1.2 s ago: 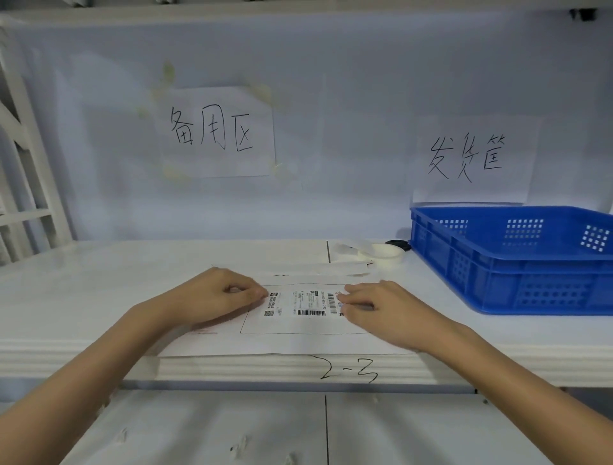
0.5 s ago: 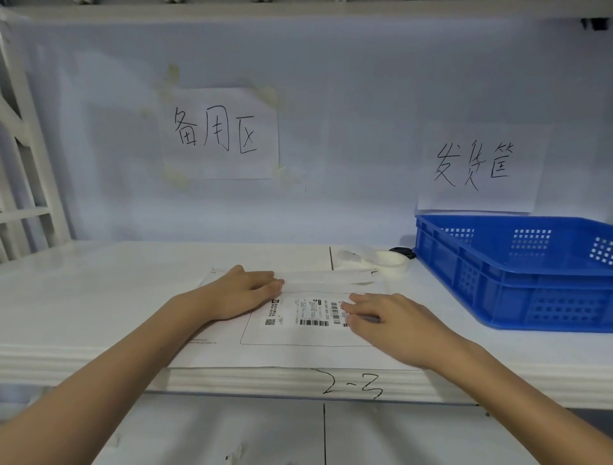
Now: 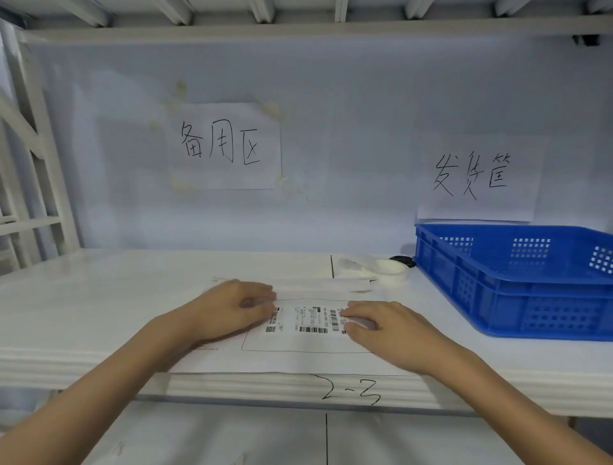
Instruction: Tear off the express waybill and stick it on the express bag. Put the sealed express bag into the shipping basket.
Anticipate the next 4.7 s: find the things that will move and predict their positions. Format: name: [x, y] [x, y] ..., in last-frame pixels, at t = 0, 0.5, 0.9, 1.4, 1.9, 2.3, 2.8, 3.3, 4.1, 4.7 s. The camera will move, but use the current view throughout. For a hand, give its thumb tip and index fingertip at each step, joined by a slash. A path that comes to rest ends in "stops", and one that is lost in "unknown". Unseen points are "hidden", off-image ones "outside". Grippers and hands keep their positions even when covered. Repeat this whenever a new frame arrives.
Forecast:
white and orange express envelope: [291, 324] [291, 324] [291, 324] [281, 332] [310, 215] [297, 219] [300, 207] [309, 224] [464, 206] [570, 226]
left hand: [275, 306]/[278, 298] [271, 316]/[271, 313] [265, 324]/[274, 306] [284, 408]/[310, 343] [276, 226]/[286, 260] [263, 227]/[263, 212] [258, 215]/[267, 208] [239, 210]/[248, 192] [370, 253]/[377, 256] [474, 242]/[451, 219]
right hand: [347, 322]/[338, 308] [349, 324]/[348, 306] [338, 322]/[336, 307] [373, 289]/[361, 285] [374, 221]/[378, 229] [357, 229]/[366, 221] [360, 256]/[364, 254] [391, 251]/[391, 232] [568, 170]/[562, 163] outside

